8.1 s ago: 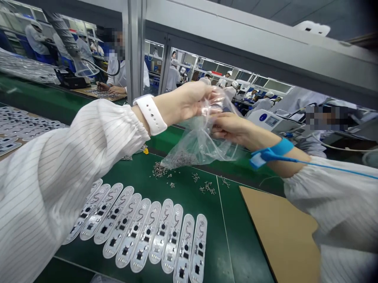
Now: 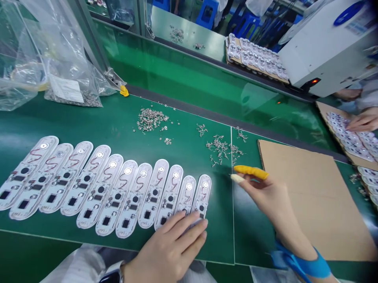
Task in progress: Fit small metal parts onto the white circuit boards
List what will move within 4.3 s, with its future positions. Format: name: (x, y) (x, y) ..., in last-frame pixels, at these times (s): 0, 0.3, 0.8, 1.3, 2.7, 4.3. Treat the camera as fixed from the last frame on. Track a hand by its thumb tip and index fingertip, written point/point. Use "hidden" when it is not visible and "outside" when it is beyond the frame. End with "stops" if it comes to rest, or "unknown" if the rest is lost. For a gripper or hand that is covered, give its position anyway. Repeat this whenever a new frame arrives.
white oval circuit board: (184, 203) (184, 203) (184, 203) (184, 203) (183, 209) (179, 213)
left hand: (200, 247)/(208, 234) (199, 250)/(208, 236) outside outside (180, 249)/(190, 238) (186, 252)/(190, 239)
right hand: (231, 178)/(233, 178) (229, 172)/(231, 176) (220, 264)/(212, 253) unknown

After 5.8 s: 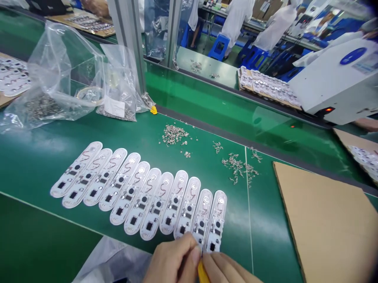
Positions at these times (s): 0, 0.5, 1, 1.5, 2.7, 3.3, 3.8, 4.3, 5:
white oval circuit board: (174, 202) (174, 202) (174, 202) (174, 202) (174, 202) (174, 202) (174, 202) (173, 199) (178, 211)
white oval circuit board: (187, 209) (187, 209) (187, 209) (188, 209) (191, 215) (190, 221) stops
left hand: (199, 245)/(191, 270) (193, 258)/(178, 274) (178, 256)/(185, 269) (182, 241)/(193, 232) outside/(205, 246) (219, 248)/(224, 266) (178, 269)/(191, 272) (160, 231)/(178, 224) (178, 251)/(188, 238)

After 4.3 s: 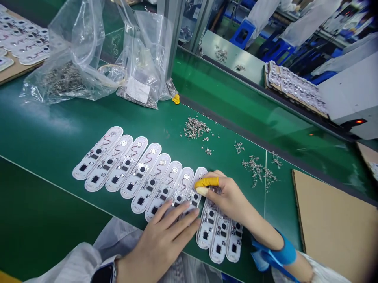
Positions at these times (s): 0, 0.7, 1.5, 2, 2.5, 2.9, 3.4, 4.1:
white oval circuit board: (194, 195) (198, 208) (201, 213) stops
left hand: (187, 227)/(201, 222) (205, 249)/(212, 237) (248, 281)/(249, 255) (246, 250)/outside (196, 242)/(200, 269) (170, 226)/(184, 221) (166, 225)/(185, 219) (174, 234)/(190, 225)
right hand: (197, 188)/(194, 191) (252, 192)/(251, 188) (263, 196)/(262, 195) (257, 282)/(248, 271) (203, 263)/(192, 260) (181, 189)/(178, 193) (179, 188)/(178, 192) (202, 196)/(201, 180)

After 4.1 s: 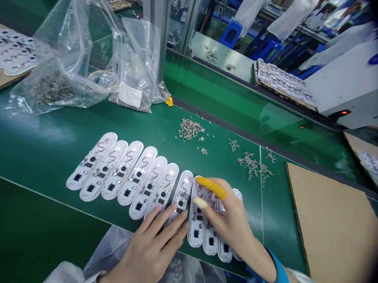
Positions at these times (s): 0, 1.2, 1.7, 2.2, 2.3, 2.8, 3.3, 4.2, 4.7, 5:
white oval circuit board: (92, 161) (111, 155) (109, 169) stops
white oval circuit board: (104, 171) (124, 160) (123, 178) stops
white oval circuit board: (122, 170) (136, 172) (140, 176) stops
white oval circuit board: (138, 175) (150, 178) (154, 180) stops
white oval circuit board: (148, 187) (148, 187) (148, 187) (148, 187) (148, 187) (148, 187) (148, 187) (148, 187) (148, 187) (167, 191)
white oval circuit board: (163, 191) (163, 191) (163, 191) (163, 191) (163, 191) (181, 194) (181, 195) (183, 200) stops
white oval circuit board: (180, 200) (196, 206) stops
left hand: (174, 237)/(189, 226) (144, 187)/(146, 163) (197, 236)/(187, 263) (176, 235)/(179, 252) (176, 237)/(182, 237) (175, 225)/(187, 217) (172, 227)/(190, 219) (215, 253)/(218, 233) (190, 241)/(184, 256) (165, 220)/(175, 214)
right hand: (199, 196)/(197, 181) (260, 182)/(256, 183) unknown

